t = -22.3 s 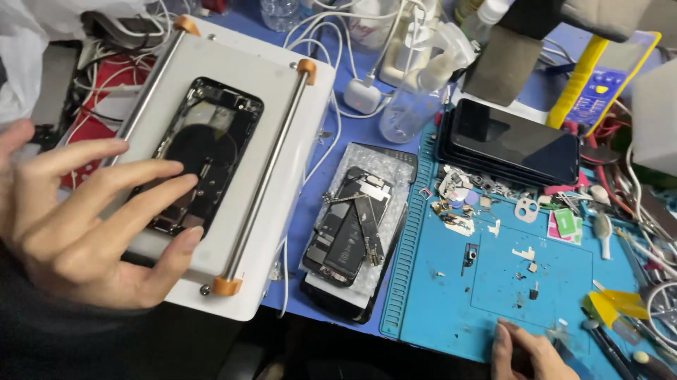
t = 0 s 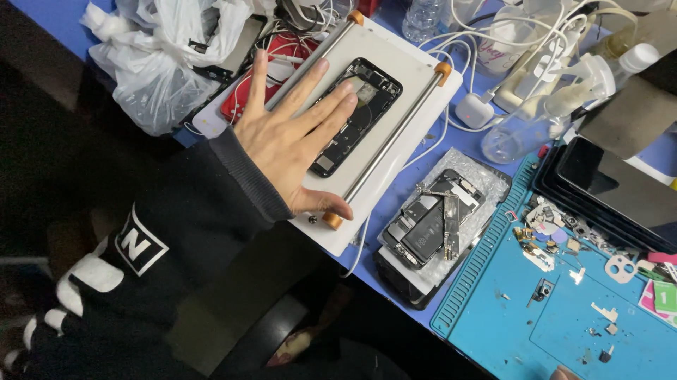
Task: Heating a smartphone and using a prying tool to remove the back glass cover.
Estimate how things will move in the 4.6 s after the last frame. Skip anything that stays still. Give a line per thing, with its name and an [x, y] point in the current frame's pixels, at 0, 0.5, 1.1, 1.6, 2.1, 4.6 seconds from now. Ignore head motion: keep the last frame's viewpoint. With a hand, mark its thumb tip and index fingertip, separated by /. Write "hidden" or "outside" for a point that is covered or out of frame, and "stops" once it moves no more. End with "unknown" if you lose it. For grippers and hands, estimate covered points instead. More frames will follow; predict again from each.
black smartphone housing with cracked back glass: [349, 118] [349, 118] [349, 118] [349, 118] [349, 118] [332, 73]
left hand: [348, 217]/[345, 94] [352, 212]/[349, 93] [340, 207]/[346, 91] [340, 204]/[347, 94] [340, 204]/[343, 94] [310, 113]/[292, 89]

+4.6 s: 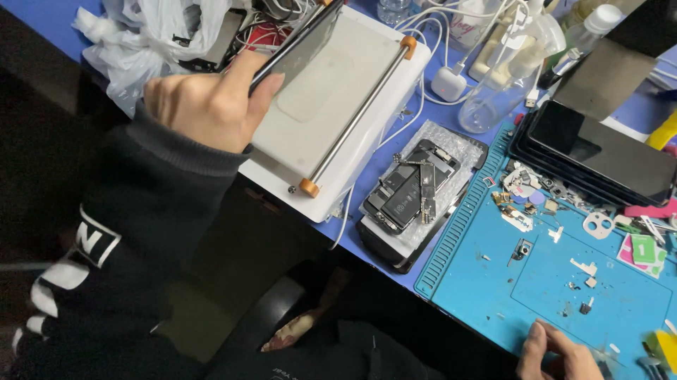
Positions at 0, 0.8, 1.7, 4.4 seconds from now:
black smartphone housing with cracked back glass: [293, 51] [533, 312] [555, 338] [543, 325]
left hand: [274, 90]/[255, 67] [499, 270]/[508, 292] [531, 370]/[560, 278] [526, 354]/[535, 311]
right hand: [540, 327]/[542, 324] [560, 368]/[617, 283] outside/[615, 339] unknown

